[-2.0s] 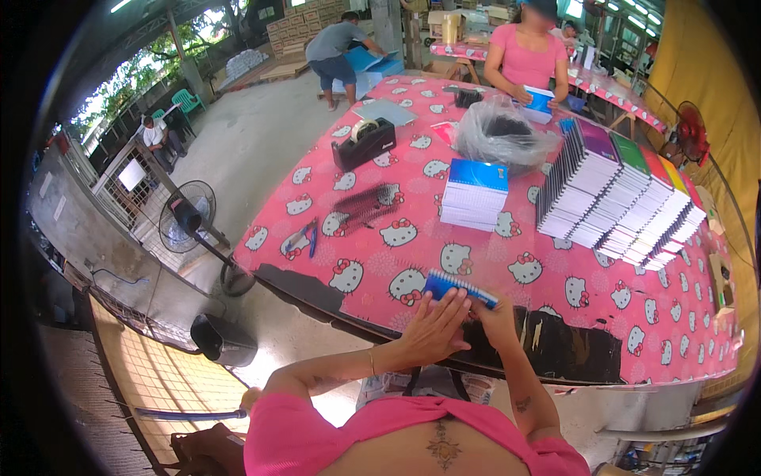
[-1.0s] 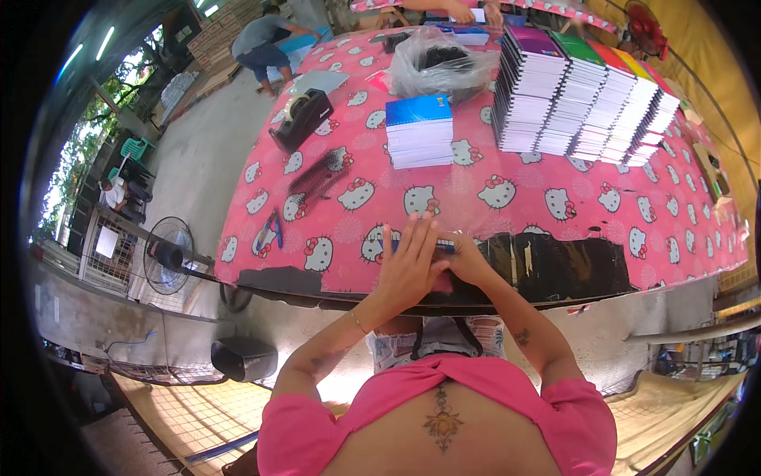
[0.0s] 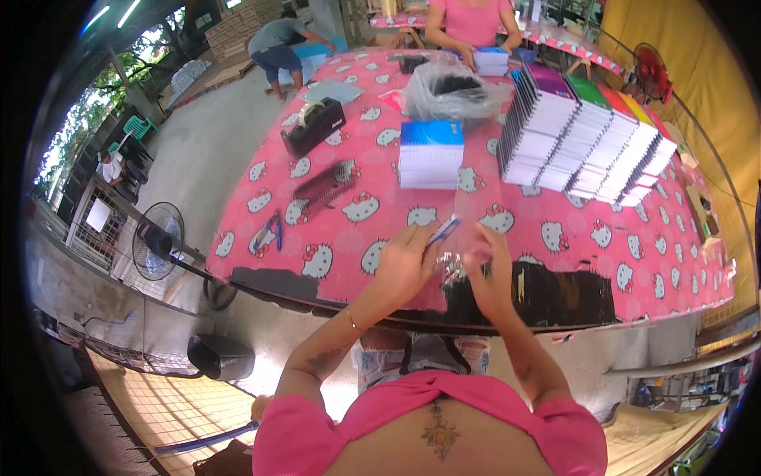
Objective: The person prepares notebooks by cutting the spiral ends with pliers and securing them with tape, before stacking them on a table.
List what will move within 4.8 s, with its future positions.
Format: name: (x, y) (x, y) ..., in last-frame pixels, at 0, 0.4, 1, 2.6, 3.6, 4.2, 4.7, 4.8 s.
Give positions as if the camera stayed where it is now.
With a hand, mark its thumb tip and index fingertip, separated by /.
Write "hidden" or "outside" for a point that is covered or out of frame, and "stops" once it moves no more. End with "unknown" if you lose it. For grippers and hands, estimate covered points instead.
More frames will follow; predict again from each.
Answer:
blue spiral notebook: (444, 231) (546, 224) (468, 240) (467, 260) (507, 237) (529, 239) stops
blue spiral notebook: (432, 133) (432, 133) (432, 133) (432, 133) (439, 132) (484, 259) (463, 255) (465, 254)
blue-handled pliers: (270, 231) (270, 231) (270, 231) (424, 258) (378, 238) stops
black spiral coil: hidden hidden hidden hidden hidden hidden (336, 183) (363, 205)
left hand: (447, 249)/(447, 235) (437, 152)/(433, 131) (360, 213)/(355, 197) (419, 246)/(427, 257) (427, 159)/(430, 142) (454, 242)/(463, 230) (345, 192)/(344, 183) (373, 205)/(374, 192)
right hand: (463, 256)/(472, 235) (558, 235)/(561, 220) (492, 266)/(476, 251) (437, 255)/(422, 232) (479, 257)/(467, 242) (485, 262)/(489, 240) (469, 267)/(474, 253) (471, 263)/(474, 249)

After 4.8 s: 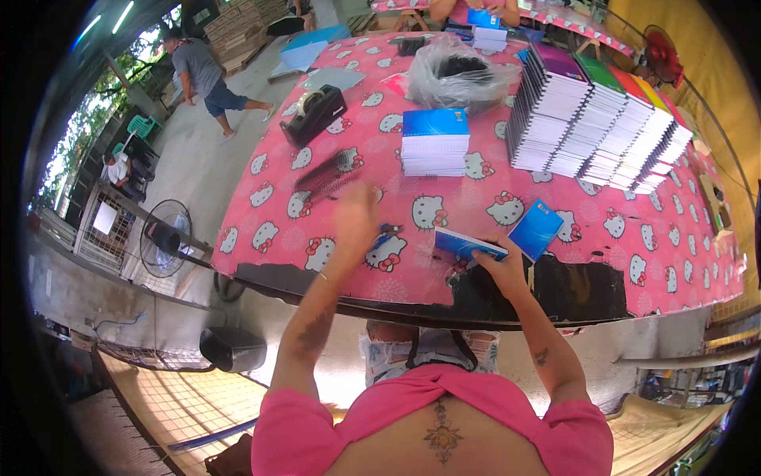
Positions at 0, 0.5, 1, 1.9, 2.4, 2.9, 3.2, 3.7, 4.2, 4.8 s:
blue spiral notebook: (468, 245) (468, 244) (467, 250) (461, 255) (463, 260) (467, 261) (470, 262) (472, 262) (463, 260) (445, 255)
black spiral coil: (361, 198) (418, 226) (420, 233) (434, 234) (446, 248) (452, 250) (456, 252) (459, 254) (454, 250) (447, 246)
left hand: (372, 197)/(372, 183) (415, 231)/(417, 211) (418, 233)/(421, 221) (448, 265)/(433, 220) (447, 259)/(442, 238) (453, 260)/(452, 251) (457, 262)/(455, 250) (456, 261)/(454, 250) (460, 275)/(443, 229) (461, 299)/(452, 256)
right hand: (475, 254)/(478, 240) (473, 253)/(472, 239) (474, 256)/(472, 243) (459, 259)/(458, 244) (463, 264)/(460, 248) (460, 270)/(456, 253) (461, 271)/(457, 256) (460, 270)/(457, 258) (452, 270)/(450, 256) (453, 269)/(450, 258)

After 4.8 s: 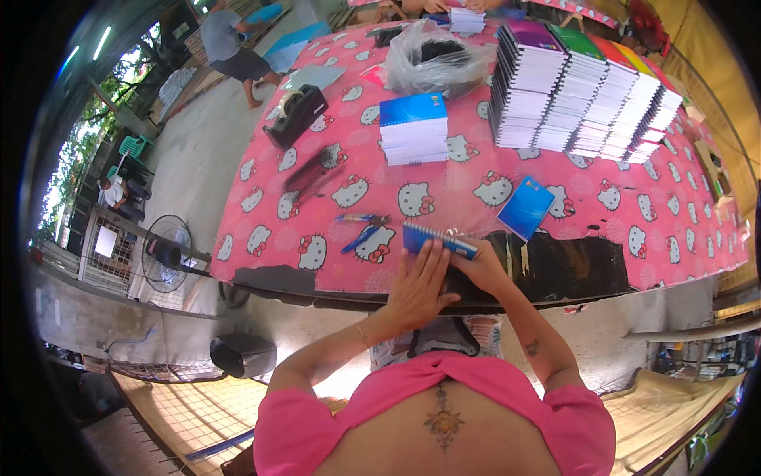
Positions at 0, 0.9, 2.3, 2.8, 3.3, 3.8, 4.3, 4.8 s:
blue spiral notebook: (438, 242) (451, 250) (465, 228) (465, 228) (464, 228) (468, 221) (525, 207) (541, 204)
blue spiral notebook: (413, 109) (413, 109) (413, 109) (413, 109) (413, 109) (413, 109) (413, 109) (483, 227)
blue-handled pliers: (364, 228) (364, 228) (383, 236) (418, 234) (410, 227) (377, 233) stops
black spiral coil: (438, 232) (454, 246) (447, 234) (448, 235) (447, 236) (451, 224) hidden hidden
left hand: (457, 284)/(443, 242) (459, 272)/(455, 238) (392, 223)/(388, 211) (420, 218)/(425, 232) (419, 221)/(422, 227) (396, 215)/(397, 200) (421, 160)/(425, 147) (447, 220)/(458, 203)
right hand: (447, 255)/(443, 244) (443, 261)/(439, 244) (470, 266)/(459, 247) (469, 268)/(459, 248) (467, 267)/(459, 247) (465, 249)/(464, 228) (518, 235)/(517, 211) (495, 242)/(509, 206)

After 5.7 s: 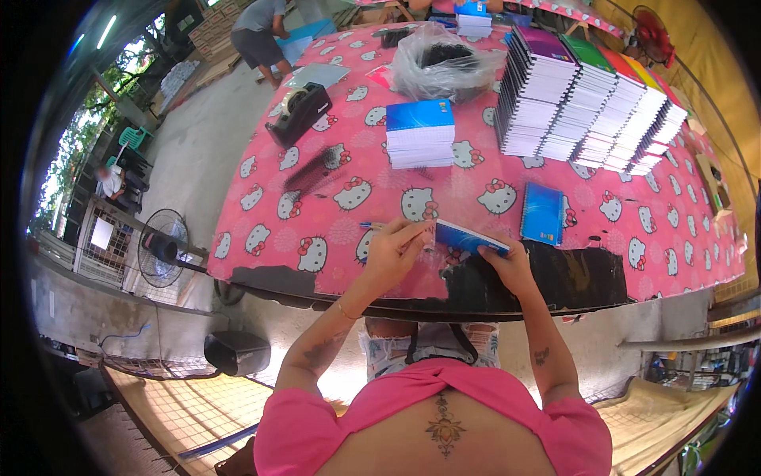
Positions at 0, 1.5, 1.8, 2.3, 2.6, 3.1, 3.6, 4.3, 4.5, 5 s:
blue spiral notebook: (470, 239) (464, 255) (467, 254) (474, 251) (477, 254) (482, 256) (484, 255) (477, 242) stops
blue-handled pliers: (370, 231) (370, 231) (370, 231) (370, 231) (370, 231) (370, 231) (370, 231) (395, 238) (422, 238) (432, 240)
black spiral coil: (421, 224) (444, 233) (449, 238) (465, 240) (477, 249) (482, 247) (487, 247) (460, 245) stops
left hand: (425, 236)/(429, 223) (451, 251)/(434, 202) (456, 258)/(436, 208) (474, 265)/(465, 215) (479, 274)/(474, 224) (477, 254)/(477, 232) (477, 254)/(476, 245) (396, 242)/(396, 219) (416, 228)/(420, 234) (434, 225)/(436, 234)
right hand: (480, 250)/(478, 237) (467, 259)/(464, 242) (465, 265)/(460, 245) (465, 259)/(459, 246) (466, 261)/(462, 243) (473, 263)/(472, 242) (498, 259)/(496, 251) (487, 275)/(479, 256) stops

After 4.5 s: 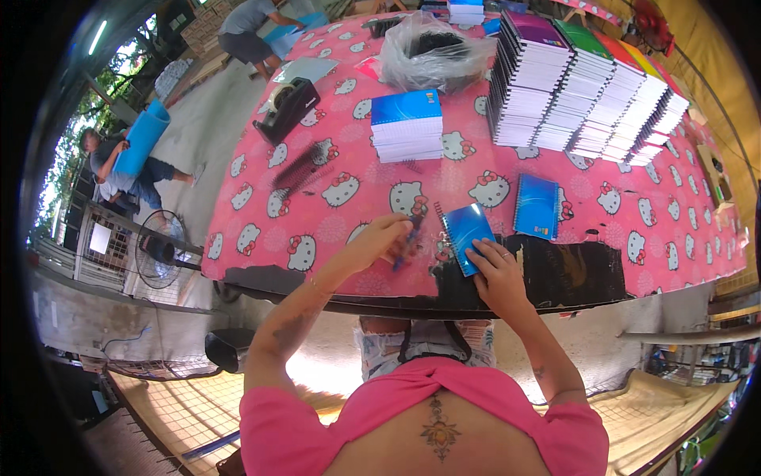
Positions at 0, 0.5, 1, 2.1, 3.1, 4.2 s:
blue spiral notebook: (468, 237) (470, 237) (470, 237) (538, 207) stops
blue-handled pliers: (409, 236) (419, 236) (425, 226) (373, 226) stops
left hand: (405, 225)/(409, 230) (423, 221)/(426, 230) (424, 230)/(425, 217) (492, 175)/(491, 151) (408, 135)/(406, 117) (407, 109)/(401, 109)
right hand: (480, 273)/(470, 252) (478, 274)/(470, 252) (481, 273)/(471, 252) (595, 227)/(601, 217) (503, 241)/(501, 231) (471, 206)/(474, 191)

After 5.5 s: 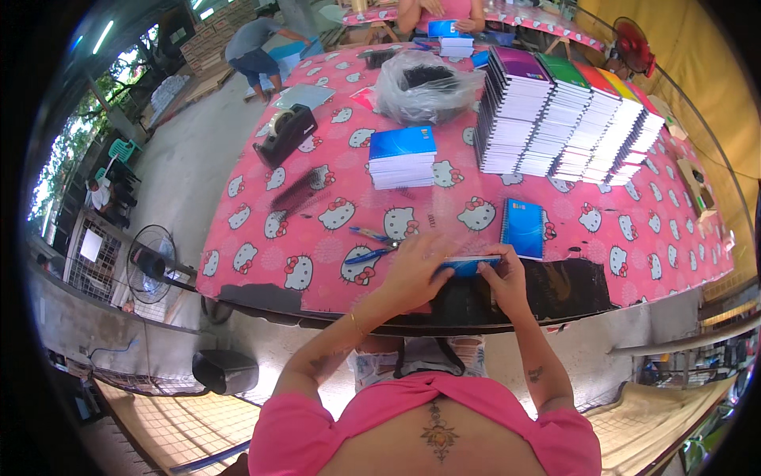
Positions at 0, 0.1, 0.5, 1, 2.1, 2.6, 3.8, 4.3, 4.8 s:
blue spiral notebook: (470, 264) (469, 263) (471, 266) (468, 269) (454, 265) (453, 266) (460, 278) stops
black spiral coil: hidden hidden (415, 197) (431, 258) (407, 256) (412, 254) (440, 257) (444, 257) (451, 261)
left hand: (449, 270)/(454, 254) (447, 267)/(448, 247) (429, 214)/(431, 204) (425, 260)/(434, 240) (412, 260)/(413, 251) (416, 258)/(419, 245) (455, 281)/(443, 234) (443, 261)/(445, 246) (447, 267)/(447, 257)
right hand: (475, 270)/(482, 253) (474, 269)/(482, 253) (484, 271)/(490, 259) (471, 274)/(470, 260) (465, 274)/(463, 262) stops

